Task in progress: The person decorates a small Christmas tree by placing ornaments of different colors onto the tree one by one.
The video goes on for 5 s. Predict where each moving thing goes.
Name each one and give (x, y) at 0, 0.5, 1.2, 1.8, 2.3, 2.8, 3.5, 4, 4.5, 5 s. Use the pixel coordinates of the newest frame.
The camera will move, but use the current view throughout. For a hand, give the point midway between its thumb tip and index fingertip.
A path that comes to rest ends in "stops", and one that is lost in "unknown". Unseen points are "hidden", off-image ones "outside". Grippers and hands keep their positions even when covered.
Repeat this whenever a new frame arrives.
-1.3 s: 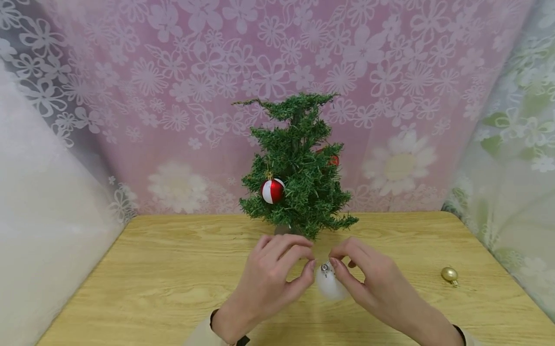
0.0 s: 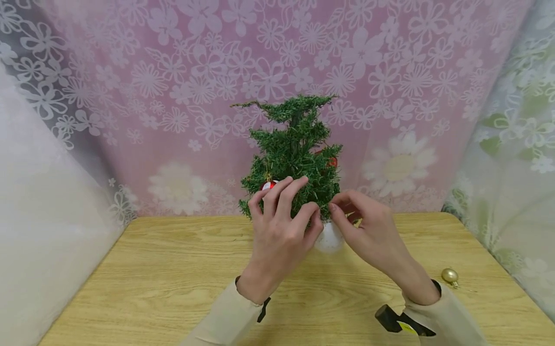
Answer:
white ball ornament: (328, 237) (326, 243) (327, 247) (329, 246) (321, 254) (303, 262) (272, 254) (261, 245) (283, 250) (283, 250)
small gold ball ornament: (449, 276) (449, 276) (449, 276) (449, 276) (449, 276) (449, 276) (449, 276) (449, 276) (456, 263) (458, 262)
left hand: (320, 209) (318, 212) (323, 212) (329, 221) (321, 230) (306, 230) (279, 216) (269, 208) (271, 209) (273, 207)
right hand: (336, 208) (335, 215) (338, 219) (368, 226) (388, 232) (397, 237) (415, 250) (435, 266) (439, 262) (436, 260)

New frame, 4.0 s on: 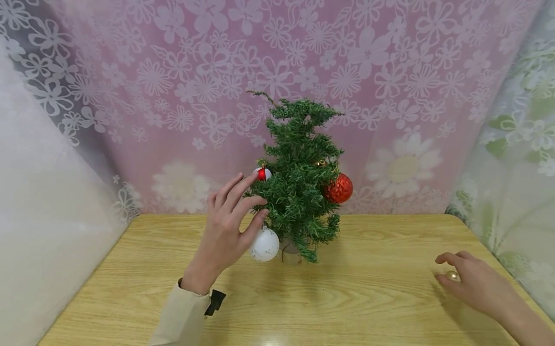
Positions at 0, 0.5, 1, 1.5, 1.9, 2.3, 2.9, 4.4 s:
white ball ornament: (265, 244) (291, 253) stops
small gold ball ornament: (453, 277) (461, 266) (463, 265) (450, 254) (447, 255) (446, 258) (447, 257) (502, 270)
left hand: (272, 207) (274, 209) (277, 207) (279, 210) (283, 209) (284, 210) (288, 211) (285, 219)
right hand: (439, 269) (444, 265) (440, 263) (428, 256) (421, 256) stops

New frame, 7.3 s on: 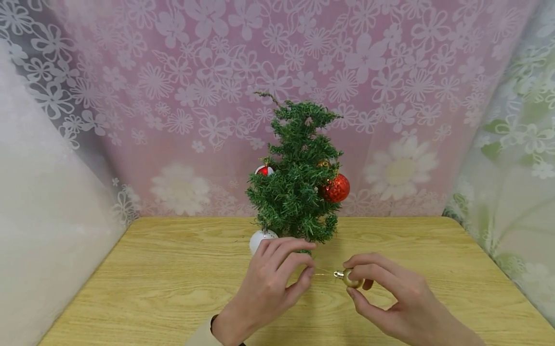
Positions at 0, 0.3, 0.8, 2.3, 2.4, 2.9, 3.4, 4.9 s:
small gold ball ornament: (353, 278) (354, 285) (364, 292) (331, 300) (322, 300) (312, 284) (309, 264) (298, 241)
left hand: (320, 266) (317, 265) (322, 269) (325, 277) (327, 278) (315, 266) (310, 240) (293, 223)
right hand: (354, 289) (352, 294) (348, 294) (331, 277) (331, 278) (332, 272) (323, 243) (326, 236)

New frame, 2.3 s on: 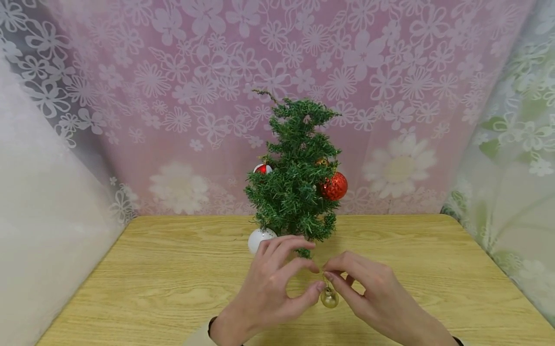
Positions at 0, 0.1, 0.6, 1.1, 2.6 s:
small gold ball ornament: (330, 298) (321, 298) (311, 282) (308, 263) (296, 240)
left hand: (324, 275) (325, 276) (314, 264) (308, 239) (292, 221)
right hand: (330, 276) (329, 277) (330, 270) (322, 242) (324, 234)

